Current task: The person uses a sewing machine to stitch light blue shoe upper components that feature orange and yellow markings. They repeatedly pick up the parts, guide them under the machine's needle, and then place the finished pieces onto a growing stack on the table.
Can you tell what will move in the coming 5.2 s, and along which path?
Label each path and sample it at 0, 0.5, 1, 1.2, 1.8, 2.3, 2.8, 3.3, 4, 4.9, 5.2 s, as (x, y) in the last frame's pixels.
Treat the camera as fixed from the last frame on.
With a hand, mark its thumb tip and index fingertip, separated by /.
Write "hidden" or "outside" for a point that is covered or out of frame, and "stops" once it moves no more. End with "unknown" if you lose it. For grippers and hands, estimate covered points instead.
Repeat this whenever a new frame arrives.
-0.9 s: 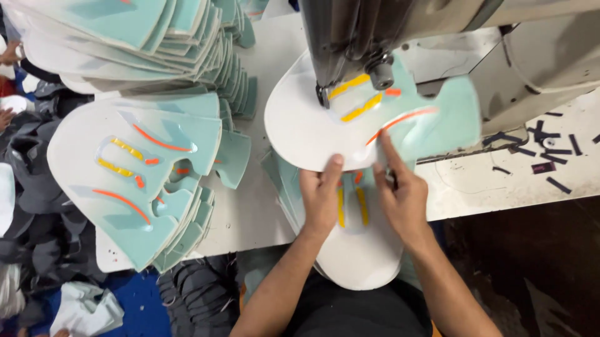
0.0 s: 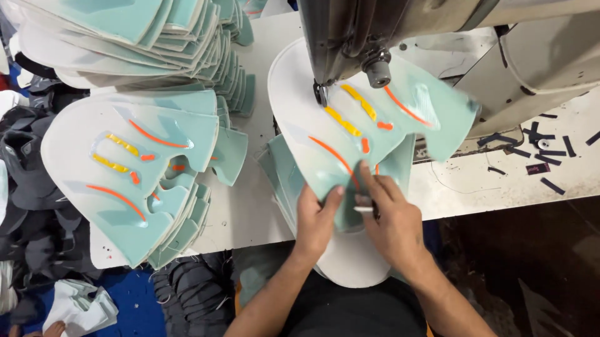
light blue and white shoe upper: (354, 117) (346, 137) (340, 106) (340, 98) (325, 78) (325, 78) (325, 78) (325, 78) (296, 81) (294, 37) (292, 34)
light blue and white shoe upper: (349, 234) (349, 234) (349, 234) (349, 234) (349, 234) (351, 178) (351, 149) (347, 124) stops
metal thread snips: (367, 209) (439, 157) (446, 119) (443, 105) (419, 225) (439, 172) (434, 144) (431, 110) hidden hidden hidden
left hand: (339, 187)/(334, 168) (276, 173)/(260, 148) (270, 141)/(254, 121) (267, 135)/(253, 116) (317, 230)/(283, 198) (304, 192)/(295, 162) (307, 159)/(297, 137) (304, 136)/(294, 117) (295, 65)/(256, 78) (298, 38)/(267, 14) (292, 30)/(265, 11)
right hand: (370, 213)/(361, 167) (408, 154)/(419, 116) (405, 122)/(409, 96) (407, 108)/(407, 86) (398, 217)/(411, 189) (402, 169)/(402, 156) (401, 142)/(399, 134) (402, 112)/(402, 104) (411, 41)/(409, 25) (376, 70)/(374, 55) (383, 73)/(372, 65)

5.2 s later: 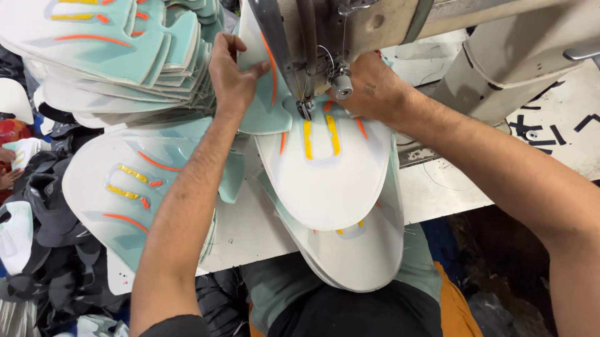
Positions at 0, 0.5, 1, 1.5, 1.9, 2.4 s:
light blue and white shoe upper: (267, 67) (263, 60) (135, 200) (126, 199) stops
light blue and white shoe upper: (322, 139) (322, 139) (322, 139) (319, 144) (319, 142) (322, 124)
metal thread snips: hidden hidden (399, 142) (393, 152) (390, 136) (391, 105)
left hand: (267, 64)/(241, 51) (252, 46)/(224, 34) (118, 244)/(94, 232) (294, 188)/(256, 162) (298, 187)/(281, 165) (304, 164)/(284, 145)
right hand: (349, 92)/(338, 86) (346, 88)/(347, 77) (403, 151)/(407, 129) (366, 155)/(362, 136) (358, 140)/(356, 122) (363, 112)/(363, 99)

